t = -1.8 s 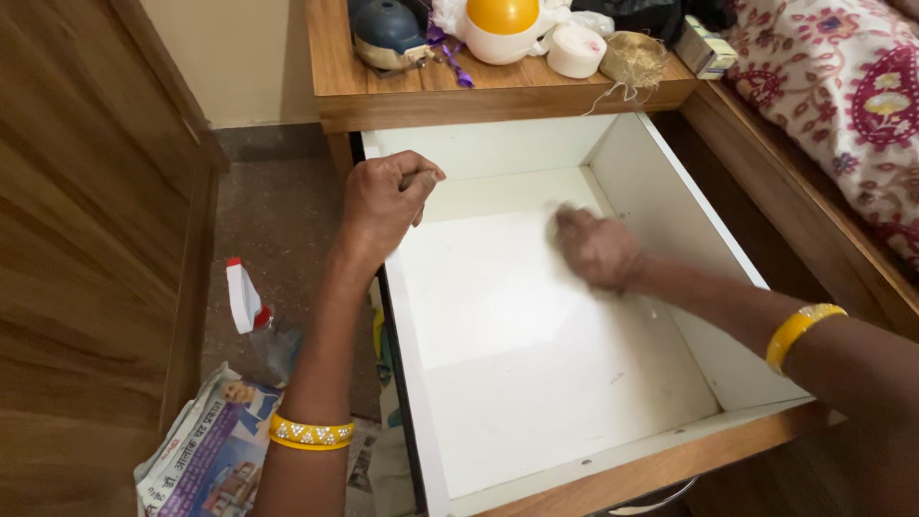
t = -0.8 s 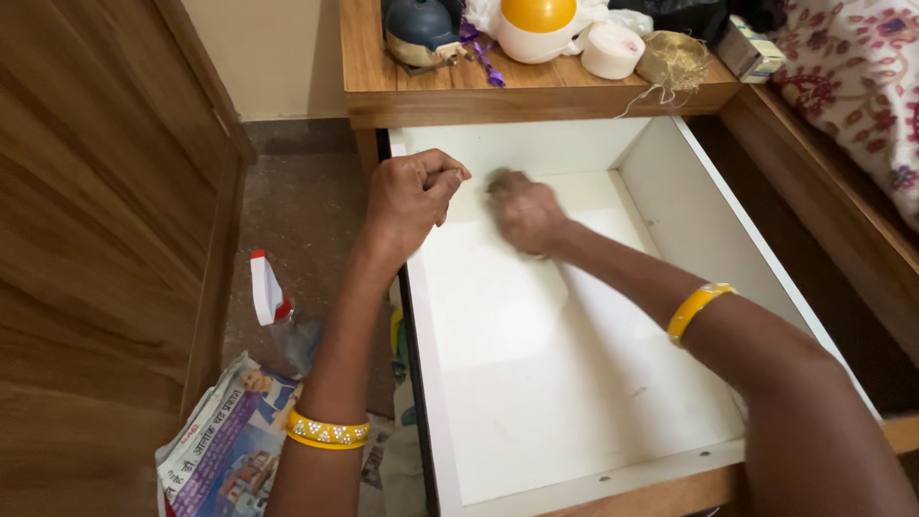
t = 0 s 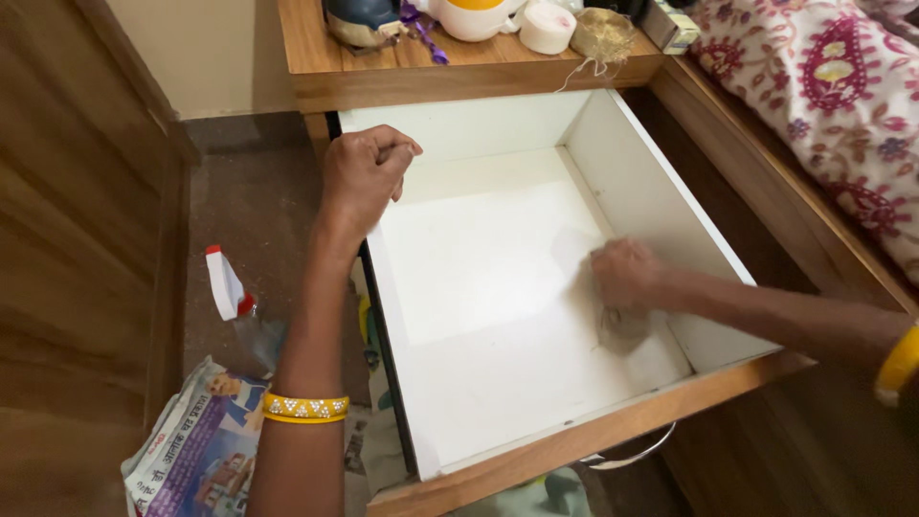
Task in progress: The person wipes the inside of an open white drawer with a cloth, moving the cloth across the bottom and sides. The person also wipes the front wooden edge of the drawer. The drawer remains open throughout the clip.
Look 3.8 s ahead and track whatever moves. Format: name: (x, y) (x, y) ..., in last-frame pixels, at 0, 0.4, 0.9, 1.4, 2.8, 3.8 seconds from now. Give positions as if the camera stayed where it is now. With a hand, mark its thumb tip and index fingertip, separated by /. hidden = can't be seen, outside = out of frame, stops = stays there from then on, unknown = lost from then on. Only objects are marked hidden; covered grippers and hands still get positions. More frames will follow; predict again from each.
beige cleaning cloth: (617, 316) (497, 406) (565, 228) (447, 275) (443, 214) hidden
right hand: (631, 286)/(634, 275) (477, 376)/(456, 366) (553, 199)/(558, 199) (419, 312)/(391, 296) (387, 228)/(382, 221) (376, 195)/(374, 188)

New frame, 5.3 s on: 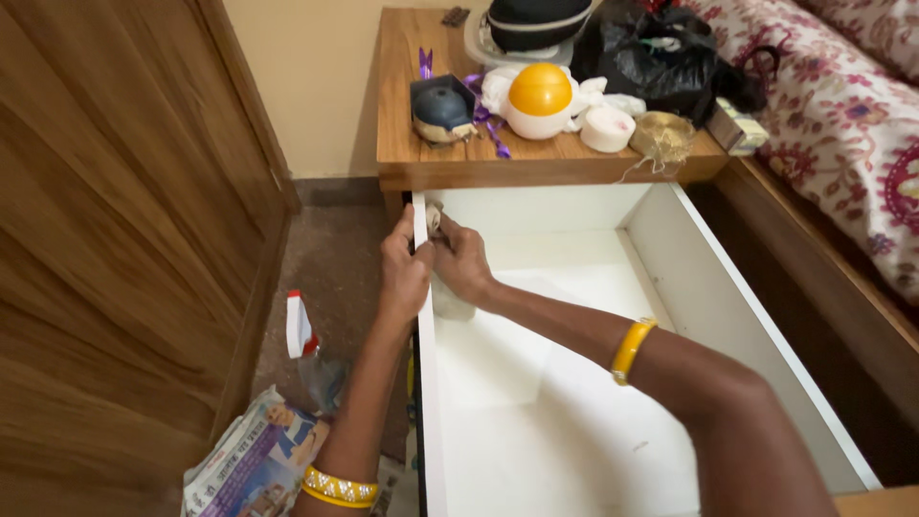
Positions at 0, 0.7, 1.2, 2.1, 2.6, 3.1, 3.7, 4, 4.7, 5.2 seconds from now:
beige cleaning cloth: (447, 292) (455, 366) (447, 299) (460, 311) (471, 406) (508, 348) (545, 285) (616, 289) (574, 450) (613, 290)
left hand: (427, 243)/(428, 201) (423, 228)/(418, 194) (421, 232)/(420, 198) (430, 232)/(424, 196) (435, 235)/(426, 197) (448, 244)/(428, 192) stops
right hand: (435, 240)/(424, 224) (456, 327)/(436, 289) (426, 250)/(424, 240) (438, 259)/(440, 257) (453, 368)/(449, 364) (470, 389)/(450, 356) (529, 262)/(522, 240) (607, 258)/(611, 258) (571, 415)/(537, 412) (622, 273)/(617, 257)

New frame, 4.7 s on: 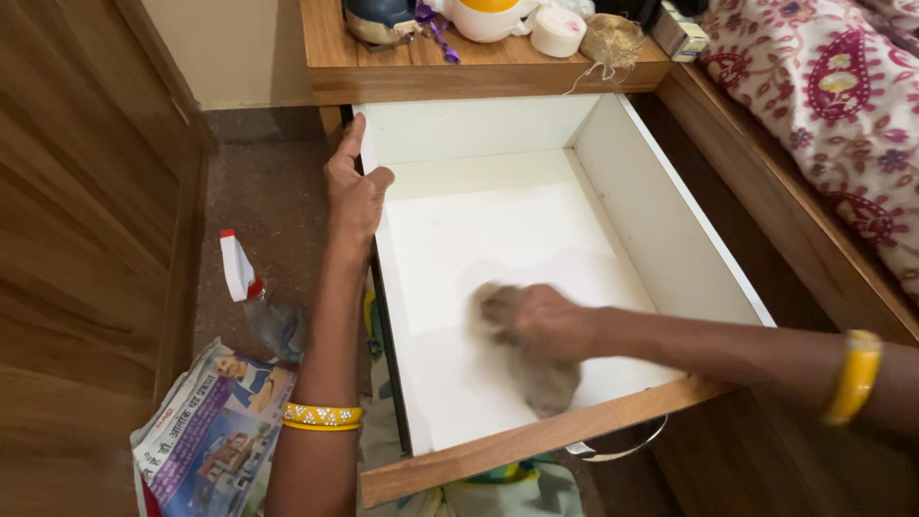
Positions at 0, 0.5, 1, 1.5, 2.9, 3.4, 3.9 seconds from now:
beige cleaning cloth: (531, 362) (558, 215) (452, 239) (508, 409) outside outside outside
folded newspaper with purple and blue advert: (223, 442) (223, 442) (223, 442) (223, 442) (223, 442) (295, 445) (272, 422)
left hand: (388, 173)/(366, 118) (385, 177)/(364, 123) (385, 176)/(367, 123) (387, 174)/(368, 116) (215, 373)/(178, 346) outside (224, 502)/(217, 499)
right hand: (527, 331)/(495, 332) (566, 198)/(560, 183) (433, 237)/(413, 224) (539, 406)/(515, 419) outside outside outside

